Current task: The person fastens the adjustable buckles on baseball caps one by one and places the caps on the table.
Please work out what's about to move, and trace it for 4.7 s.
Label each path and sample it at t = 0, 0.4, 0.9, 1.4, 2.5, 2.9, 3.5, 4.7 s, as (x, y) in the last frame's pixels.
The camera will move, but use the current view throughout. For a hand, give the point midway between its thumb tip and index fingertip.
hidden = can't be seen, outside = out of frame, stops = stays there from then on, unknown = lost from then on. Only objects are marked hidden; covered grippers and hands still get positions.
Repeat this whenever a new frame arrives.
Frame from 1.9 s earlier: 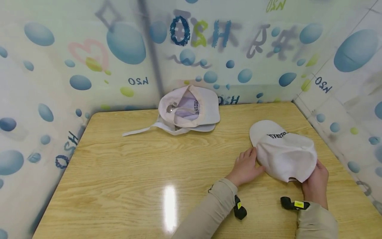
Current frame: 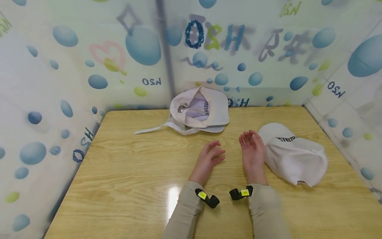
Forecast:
pale pink baseball cap: (199, 108) (199, 108) (199, 108) (199, 108) (199, 114) (197, 117) (197, 119) (201, 114)
left hand: (215, 145) (201, 138) (190, 132) (188, 127) (175, 126) (168, 128) (176, 134) (190, 139)
right hand: (249, 133) (234, 135) (218, 128) (213, 130) (224, 128) (224, 127) (218, 130) (222, 130)

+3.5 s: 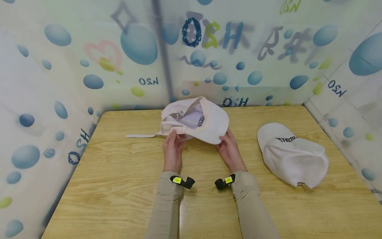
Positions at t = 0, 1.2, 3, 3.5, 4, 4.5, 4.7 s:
pale pink baseball cap: (195, 119) (199, 114) (207, 130) (207, 136) (205, 134) (203, 130) (202, 130)
left hand: (174, 135) (187, 141) (181, 136) (178, 128) (174, 127) (180, 127) (178, 127)
right hand: (216, 130) (220, 131) (230, 130) (197, 131) (216, 129) (225, 133) (225, 133)

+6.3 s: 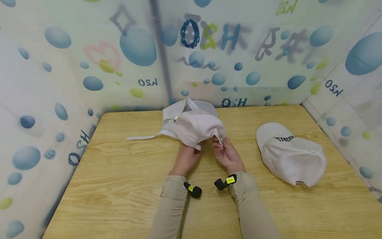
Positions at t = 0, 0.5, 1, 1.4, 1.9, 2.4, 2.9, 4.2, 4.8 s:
left hand: (198, 147) (191, 144) (191, 134) (195, 135) (204, 138) (204, 136) (209, 142) (202, 136) (203, 137)
right hand: (217, 137) (214, 137) (214, 135) (213, 133) (212, 133) (212, 132) (214, 132) (210, 133) (209, 133)

